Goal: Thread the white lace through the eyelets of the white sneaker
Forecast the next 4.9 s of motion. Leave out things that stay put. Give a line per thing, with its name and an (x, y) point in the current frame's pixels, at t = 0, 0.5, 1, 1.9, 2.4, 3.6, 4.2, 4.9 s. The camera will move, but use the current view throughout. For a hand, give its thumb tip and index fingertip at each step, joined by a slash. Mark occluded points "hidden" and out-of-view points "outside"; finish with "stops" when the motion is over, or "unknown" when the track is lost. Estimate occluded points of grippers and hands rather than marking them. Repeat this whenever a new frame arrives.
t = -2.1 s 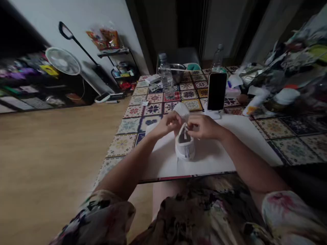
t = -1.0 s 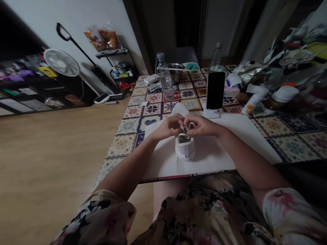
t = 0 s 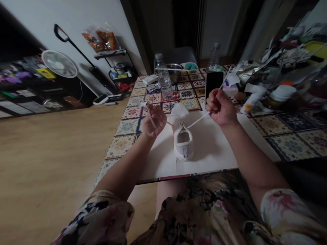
left hand: (149, 105)/(159, 111) (163, 113)/(160, 113) (185, 119)/(178, 118) (184, 120)/(180, 119) (183, 117)/(181, 118) (173, 131)/(172, 132) (171, 134)/(171, 135) (178, 123)/(177, 125)
right hand: (217, 91)/(210, 95) (201, 100)/(199, 105) (182, 123)/(179, 122) (183, 124)/(183, 124) (184, 120)/(183, 121) (207, 141)/(208, 140) (194, 134)/(195, 133) (189, 123)/(189, 126)

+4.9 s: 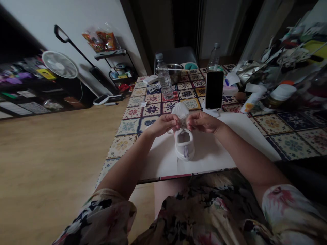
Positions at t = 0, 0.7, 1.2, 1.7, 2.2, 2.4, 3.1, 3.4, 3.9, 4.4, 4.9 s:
white sneaker: (183, 135) (183, 135) (183, 135) (183, 135) (183, 135) (183, 135) (174, 127) (173, 126) (173, 127) (172, 127) (175, 128)
white shoelace: (183, 125) (183, 124) (184, 124) (183, 123) (182, 124) (182, 125) (175, 120) (178, 116) (177, 119) (178, 121) (180, 124)
left hand: (179, 123)/(178, 125) (184, 122)/(179, 120) (185, 125)/(179, 122) (184, 125)/(181, 121) (184, 124)/(179, 123) (183, 124)/(179, 124) (176, 117)/(169, 118) (174, 114)/(171, 116) (174, 122)/(171, 113) (175, 125)/(173, 120) (178, 121)/(177, 121)
right hand: (191, 123)/(190, 125) (181, 125)/(185, 120) (184, 117)/(187, 118) (182, 127)/(182, 122) (181, 127)/(184, 124) (182, 123)/(184, 125) (193, 154)/(196, 151) (189, 115)/(192, 117) (181, 120)/(184, 121) (178, 124)/(177, 121) (179, 122)/(180, 123)

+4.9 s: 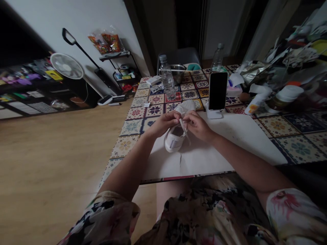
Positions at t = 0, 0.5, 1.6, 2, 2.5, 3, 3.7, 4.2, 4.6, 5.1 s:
white sneaker: (178, 129) (190, 138) stops
white shoelace: (182, 125) (188, 126) (186, 126) (188, 125) (187, 126) (193, 120) (189, 130) stops
left hand: (181, 122)/(180, 122) (178, 127)/(174, 133) (191, 123)/(186, 122) (191, 125)/(187, 122) (188, 120)/(185, 120) (172, 109)/(171, 112) (180, 134)/(175, 135) (179, 138)/(177, 138) (173, 137)/(171, 137) (180, 134)/(176, 135)
right hand: (182, 123)/(183, 124) (196, 128)/(198, 131) (188, 125)/(187, 127) (191, 117)/(193, 118) (188, 126)/(187, 123) (208, 104)/(208, 108) (202, 133)/(203, 135) (201, 140)/(202, 138) (207, 141)/(208, 139) (205, 135)/(204, 133)

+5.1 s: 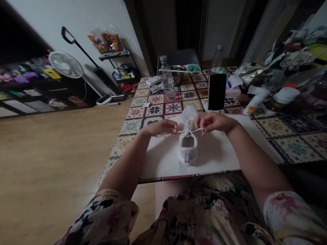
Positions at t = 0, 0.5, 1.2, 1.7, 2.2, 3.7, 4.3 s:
left hand: (179, 133)/(176, 135) (180, 128)/(180, 130) (187, 128)/(186, 123) (188, 131)/(183, 128) (187, 128)/(185, 126) (187, 132)/(184, 131) (189, 138)/(187, 135)
right hand: (204, 134)/(203, 133) (195, 127)/(193, 127) (185, 128)/(188, 125) (187, 122)/(190, 121) (188, 130)/(188, 130) (190, 130)/(189, 130) (201, 112)/(200, 118)

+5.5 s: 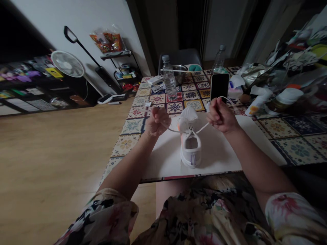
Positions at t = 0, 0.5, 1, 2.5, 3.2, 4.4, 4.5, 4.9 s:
white shoelace: (192, 131) (191, 126) (191, 124) (190, 123) (190, 130) (190, 133) (189, 132) (189, 128)
left hand: (156, 108)/(163, 116) (193, 128)/(188, 124) (192, 125)/(191, 117) (188, 117)/(184, 120) (180, 131)/(175, 132) (178, 136)/(176, 137) (179, 133)/(177, 135) (187, 132)/(185, 131)
right hand: (217, 98)/(212, 110) (190, 123)/(190, 126) (191, 122)/(190, 128) (194, 120)/(193, 121) (204, 129)/(207, 130) (207, 138)/(206, 137) (205, 135)/(204, 134) (192, 127)/(189, 124)

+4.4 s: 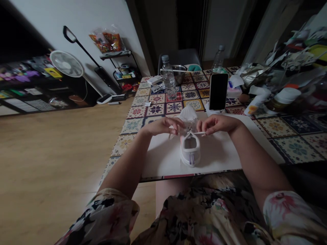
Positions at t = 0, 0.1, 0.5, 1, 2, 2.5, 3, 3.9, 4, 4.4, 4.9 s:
left hand: (178, 136)/(176, 136) (179, 132)/(177, 134) (186, 132)/(185, 131) (190, 129)/(188, 123) (190, 129)/(188, 127) (189, 127)/(187, 127) (190, 127)/(186, 127) (190, 137)/(188, 134) (190, 137)/(188, 134) (191, 138)/(189, 135) (178, 124)/(177, 127)
right hand: (207, 137)/(206, 136) (204, 134)/(203, 134) (192, 126)/(189, 124) (187, 130)/(191, 126) (190, 129)/(188, 129) (186, 131)/(189, 127) (192, 139)/(195, 140) (190, 132)/(192, 133) (191, 132)/(194, 133) (199, 116)/(195, 120) (189, 134)/(187, 125)

